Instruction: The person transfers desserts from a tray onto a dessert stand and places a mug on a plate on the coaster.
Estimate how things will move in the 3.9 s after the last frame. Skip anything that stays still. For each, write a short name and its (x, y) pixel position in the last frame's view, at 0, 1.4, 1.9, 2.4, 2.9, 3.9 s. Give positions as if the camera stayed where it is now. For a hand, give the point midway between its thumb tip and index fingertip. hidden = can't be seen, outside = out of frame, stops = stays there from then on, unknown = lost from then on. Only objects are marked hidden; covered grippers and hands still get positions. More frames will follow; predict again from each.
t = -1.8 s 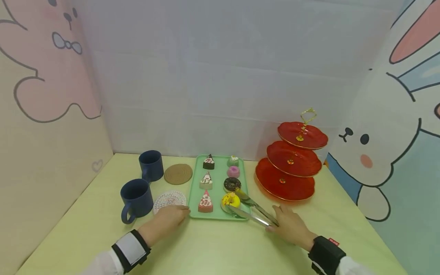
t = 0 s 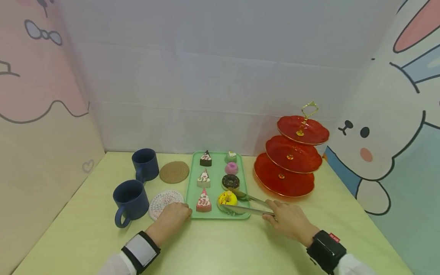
metal serving tongs: (252, 205) (273, 197) (289, 194) (302, 192) (312, 190) (315, 182)
yellow iced donut: (228, 200) (251, 185) (267, 182) (281, 180) (291, 180) (297, 175)
right hand: (264, 212) (289, 206) (304, 204) (318, 205) (326, 203) (327, 194)

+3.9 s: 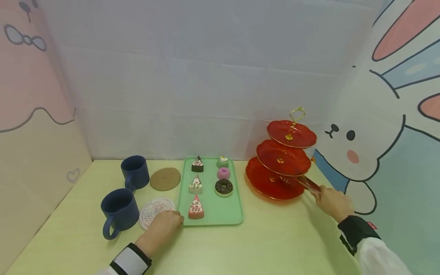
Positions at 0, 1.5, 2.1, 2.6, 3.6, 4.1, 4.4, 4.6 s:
metal serving tongs: (305, 185) (303, 187) (305, 190) (306, 189) (294, 197) (275, 194) (262, 195) (256, 193)
right hand: (317, 196) (314, 199) (315, 200) (317, 199) (307, 207) (286, 205) (274, 203) (268, 203)

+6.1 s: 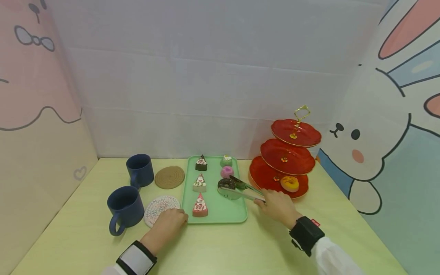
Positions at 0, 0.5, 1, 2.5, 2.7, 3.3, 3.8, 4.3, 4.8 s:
metal serving tongs: (245, 190) (246, 190) (264, 184) (291, 190) (291, 190) (293, 190) (294, 190) (287, 192) (267, 188)
chocolate sprinkled donut: (227, 186) (229, 184) (246, 176) (274, 184) stops
right hand: (258, 201) (260, 201) (277, 195) (302, 202) (303, 202) (305, 203) (307, 202) (300, 205) (279, 201)

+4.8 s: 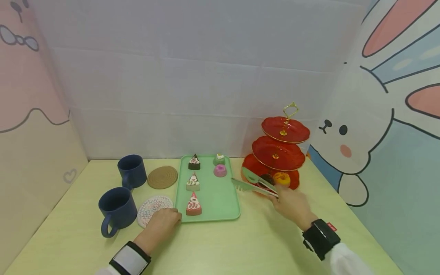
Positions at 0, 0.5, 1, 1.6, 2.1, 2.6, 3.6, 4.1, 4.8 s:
metal serving tongs: (259, 185) (241, 177) (235, 174) (234, 174) (234, 174) (235, 175) (292, 168) (313, 164) (307, 160)
small round pink cake: (220, 170) (220, 170) (220, 170) (220, 170) (220, 170) (219, 173) (266, 157) (291, 154) (288, 155)
right hand: (271, 197) (253, 189) (246, 186) (245, 185) (245, 185) (248, 187) (307, 182) (327, 182) (322, 175)

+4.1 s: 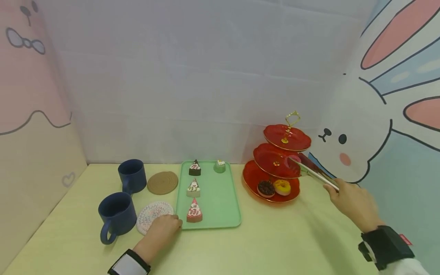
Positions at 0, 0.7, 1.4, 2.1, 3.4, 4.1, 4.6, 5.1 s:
metal serving tongs: (315, 171) (309, 167) (308, 168) (290, 179) (235, 173) (230, 171) (233, 170) (259, 165)
small green cake with white topping: (220, 166) (220, 166) (220, 166) (220, 166) (220, 166) (220, 167) (218, 166) (239, 157)
right hand: (329, 189) (323, 183) (323, 184) (305, 194) (244, 185) (239, 181) (244, 183) (273, 183)

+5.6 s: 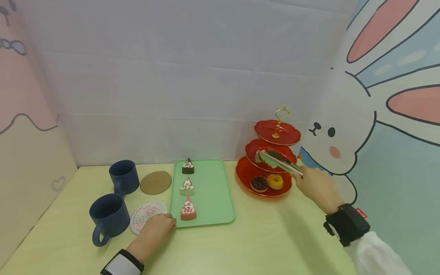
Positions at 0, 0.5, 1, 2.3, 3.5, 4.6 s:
metal serving tongs: (283, 162) (285, 163) (283, 171) (211, 213) (227, 197) (322, 132)
pink triangular cake slice: (188, 210) (188, 210) (188, 210) (188, 210) (207, 191) (298, 125)
right hand: (296, 178) (299, 178) (294, 187) (226, 224) (242, 209) (335, 142)

